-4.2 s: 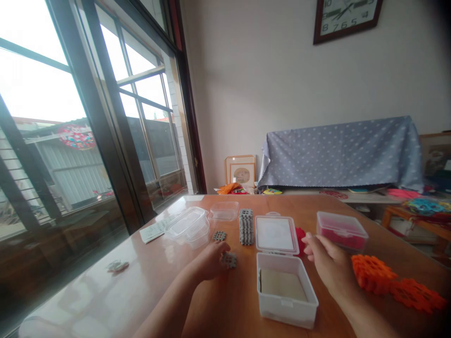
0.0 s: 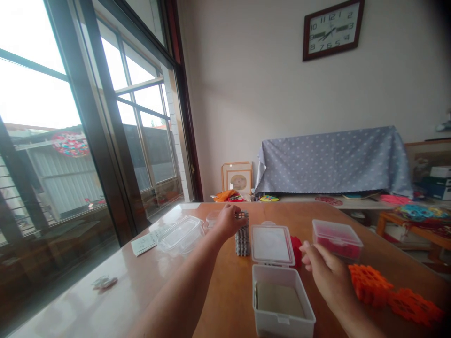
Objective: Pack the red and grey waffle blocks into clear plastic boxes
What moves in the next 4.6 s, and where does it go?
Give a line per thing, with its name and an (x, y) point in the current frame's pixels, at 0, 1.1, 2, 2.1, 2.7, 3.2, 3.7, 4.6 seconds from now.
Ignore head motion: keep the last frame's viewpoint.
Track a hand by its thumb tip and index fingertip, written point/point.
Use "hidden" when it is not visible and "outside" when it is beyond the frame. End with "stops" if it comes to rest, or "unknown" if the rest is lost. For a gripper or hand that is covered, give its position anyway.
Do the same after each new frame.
stack of grey waffle blocks: (242, 238) hidden (243, 236) (243, 237) (237, 243) (228, 261) (229, 277) (231, 281)
right hand: (307, 244)/(300, 251) (307, 245)/(303, 252) (305, 246)/(301, 252) (305, 246)/(301, 253) (304, 247)/(301, 253) (303, 250)/(300, 255) (302, 252)/(298, 259) (285, 269)/(287, 276)

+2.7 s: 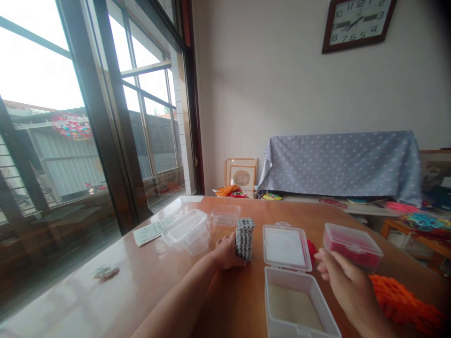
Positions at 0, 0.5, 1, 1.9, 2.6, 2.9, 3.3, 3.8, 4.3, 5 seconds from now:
stack of grey waffle blocks: (244, 240) (236, 260) (238, 278) (241, 282) (242, 288) (240, 291) (240, 291) (243, 287) stops
left hand: (244, 267)/(241, 239) (236, 296)/(233, 252) (238, 322)/(235, 267) (240, 325)/(240, 281) (243, 309)/(232, 262) (203, 267)/(215, 248) (209, 267)/(225, 248) (219, 267)/(230, 247) (199, 258)/(217, 246) (203, 255)/(218, 250)
right hand: (323, 252)/(316, 258) (322, 255)/(314, 259) (322, 258)/(313, 264) (303, 275)/(304, 282) (333, 252)/(321, 260) (322, 258)/(296, 245) unknown

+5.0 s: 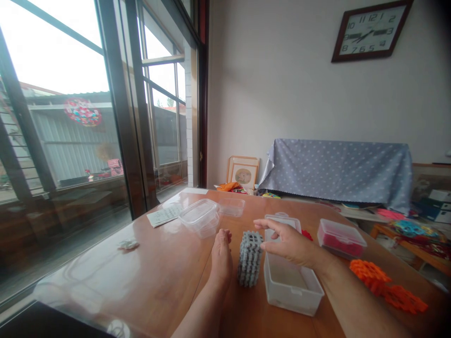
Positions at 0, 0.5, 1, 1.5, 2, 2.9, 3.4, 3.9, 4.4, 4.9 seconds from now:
grey waffle block: (252, 238) (252, 238) (273, 239) (278, 272) (280, 274) (276, 272) (275, 273) (279, 272) stops
grey waffle block: hidden hidden (253, 239) (253, 239) (253, 239) (253, 239) (253, 239) (253, 239) (253, 239) (278, 245)
left hand: (221, 231)/(230, 231) (224, 231)/(233, 234) (225, 231)/(233, 234) (226, 231)/(233, 234) (227, 231)/(235, 236) (228, 231)/(237, 237) stops
right hand: (263, 246)/(254, 224) (261, 246)/(253, 227) (283, 246)/(276, 233) (289, 279)/(281, 269) (283, 265)/(277, 267) (275, 260)/(277, 274) (274, 263)/(273, 271) (277, 244)/(273, 241) (262, 249)/(256, 226) (285, 253)/(280, 240)

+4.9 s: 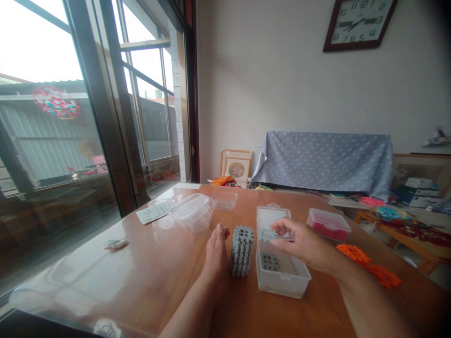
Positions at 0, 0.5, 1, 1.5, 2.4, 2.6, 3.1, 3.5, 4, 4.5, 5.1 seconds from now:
grey waffle block: (268, 236) (269, 260) (268, 260) (267, 260) (270, 258) (270, 258) (270, 258) (270, 258) hidden hidden hidden
grey waffle block: (243, 233) (243, 233) (243, 233) (243, 233) (243, 233) (243, 233) (243, 230) (250, 225) (282, 252) (277, 258) (280, 260)
left hand: (220, 226)/(230, 232) (221, 226)/(231, 232) (222, 226)/(231, 232) (223, 226)/(231, 232) (234, 224)/(232, 221) (247, 235)/(245, 219) (251, 244)/(258, 225) (258, 237)/(265, 220) (290, 268)/(294, 253) (281, 269)/(280, 256) (278, 257)/(290, 261)
right hand: (275, 243)/(271, 231) (278, 265)/(274, 257) (280, 261)/(273, 258) (272, 255)/(268, 259) (290, 234)/(286, 238) (289, 234)/(284, 237) (289, 232)/(285, 235) (291, 231)/(289, 238) (294, 230)/(292, 236) stops

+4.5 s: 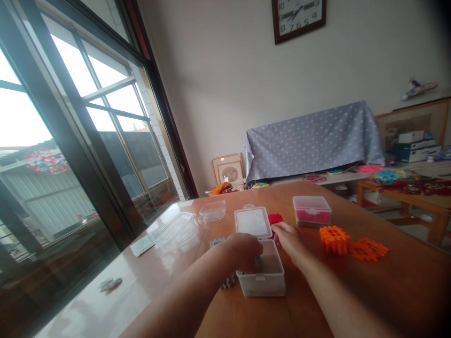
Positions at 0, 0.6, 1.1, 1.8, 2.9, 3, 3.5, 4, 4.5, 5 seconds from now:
grey waffle block: (257, 261) (257, 263) (257, 264) (247, 261) hidden hidden hidden hidden hidden hidden
grey waffle block: hidden hidden hidden (217, 245) (255, 257) (255, 259) (255, 262) (248, 260) stops
grey waffle block: hidden hidden hidden hidden hidden hidden hidden hidden (218, 246) (227, 242)
left hand: (257, 273)/(258, 259) (251, 261)/(265, 263) (251, 262)/(264, 265) (215, 258)/(223, 238) (256, 270)/(262, 254) (254, 271)/(260, 256) (249, 264)/(261, 259) (243, 248)/(253, 248) (221, 259)/(226, 239) (230, 255)/(238, 238)

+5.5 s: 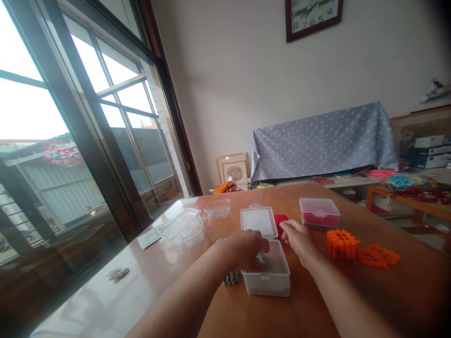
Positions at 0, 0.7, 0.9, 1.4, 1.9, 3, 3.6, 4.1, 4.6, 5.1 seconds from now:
grey waffle block: (221, 242) (221, 242) (222, 243) (224, 245) (230, 237) (278, 265) (279, 265) (274, 265) stops
grey waffle block: hidden hidden hidden hidden hidden (224, 245) (224, 245) (223, 245) (223, 245) (238, 237)
left hand: (261, 270)/(269, 256) (253, 261)/(270, 264) (255, 257)/(267, 256) (223, 253)/(229, 236) (232, 249)/(237, 235) (271, 262)/(279, 256) (271, 264)/(277, 261) (254, 244)/(266, 242) (224, 255)/(229, 238) (243, 248)/(245, 234)

